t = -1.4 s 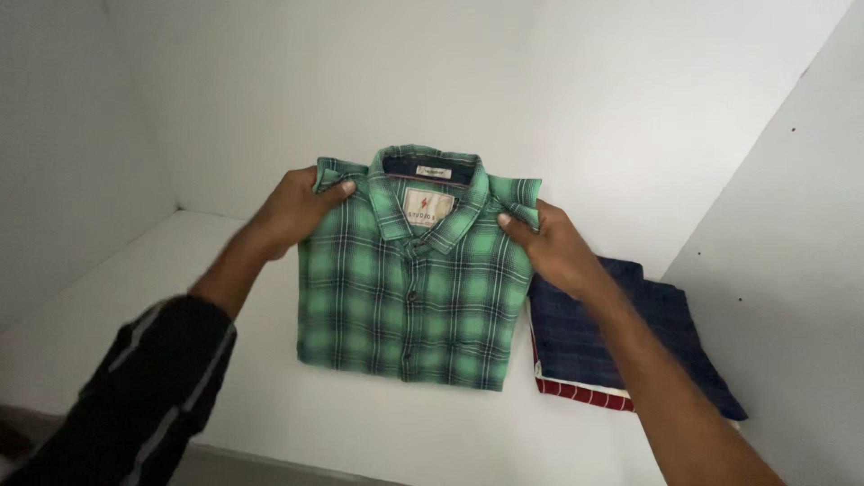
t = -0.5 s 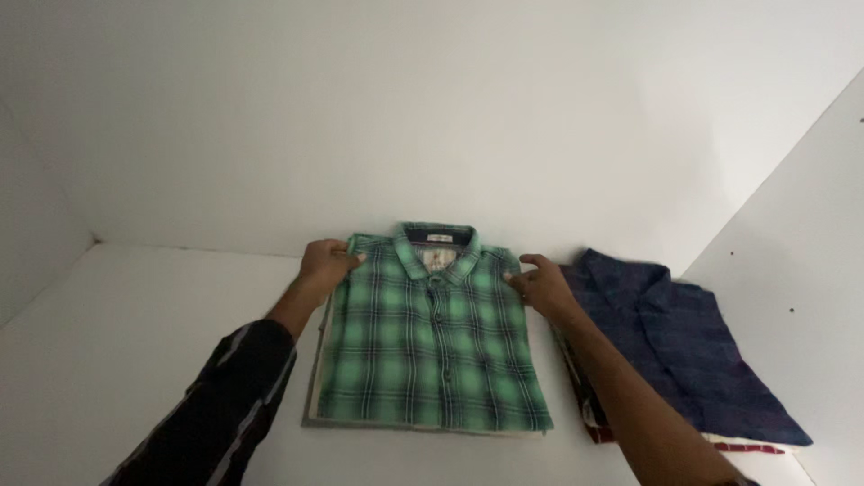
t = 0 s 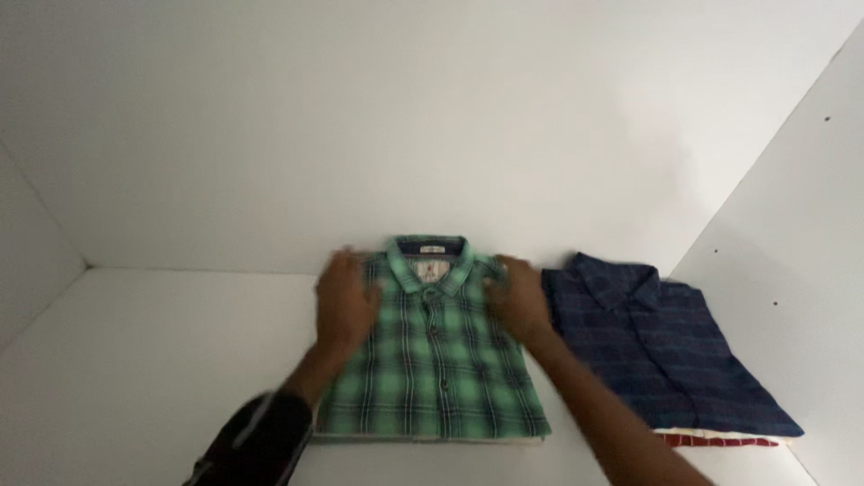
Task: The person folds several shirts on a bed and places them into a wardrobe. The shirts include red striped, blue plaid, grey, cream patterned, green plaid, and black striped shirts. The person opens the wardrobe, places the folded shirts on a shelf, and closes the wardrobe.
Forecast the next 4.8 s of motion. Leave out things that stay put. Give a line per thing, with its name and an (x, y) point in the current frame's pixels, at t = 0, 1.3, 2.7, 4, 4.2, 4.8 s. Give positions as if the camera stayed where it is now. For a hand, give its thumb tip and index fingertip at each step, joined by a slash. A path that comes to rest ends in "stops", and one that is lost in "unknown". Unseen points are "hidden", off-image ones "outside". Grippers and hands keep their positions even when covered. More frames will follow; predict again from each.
green plaid shirt: (432, 348) (435, 328) stops
left hand: (383, 287)/(363, 256) (436, 335)/(407, 306) unknown
right hand: (486, 283)/(501, 258) (451, 321)/(466, 290) unknown

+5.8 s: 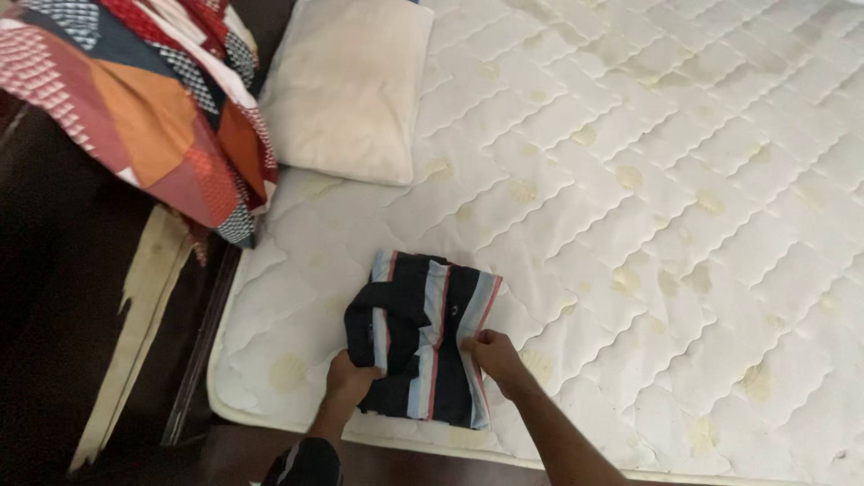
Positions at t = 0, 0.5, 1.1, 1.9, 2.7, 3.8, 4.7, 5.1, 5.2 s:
black striped polo shirt: (423, 337) (386, 406) outside hidden hidden hidden hidden hidden hidden
left hand: (382, 370)/(368, 356) (372, 425)/(432, 440) outside unknown
right hand: (464, 342)/(468, 347) (422, 356)/(420, 359) outside unknown

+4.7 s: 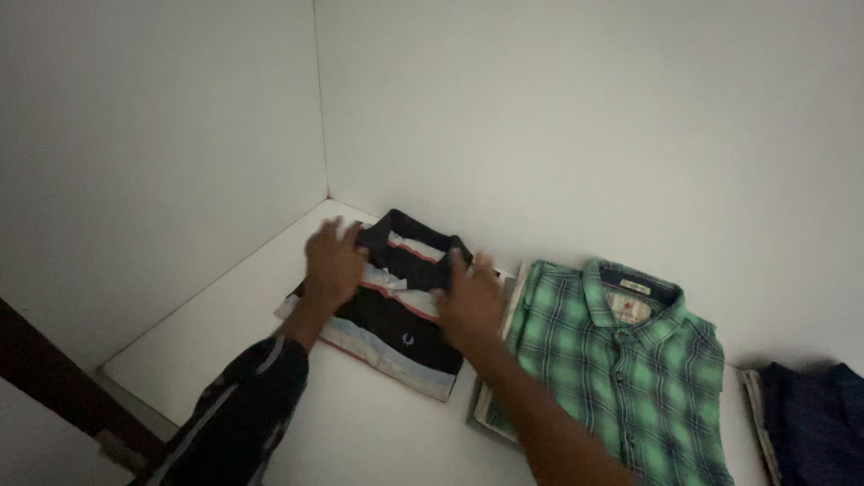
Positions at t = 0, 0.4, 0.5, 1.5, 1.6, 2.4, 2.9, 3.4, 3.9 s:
black striped polo shirt: (391, 300) (389, 343) (389, 343) (389, 343) (389, 343) (389, 343) hidden hidden hidden
left hand: (364, 254)/(353, 227) (453, 267)/(435, 230) (477, 267)/(457, 228) unknown
right hand: (437, 297)/(459, 256) (528, 305)/(553, 267) (572, 317)/(600, 276) unknown

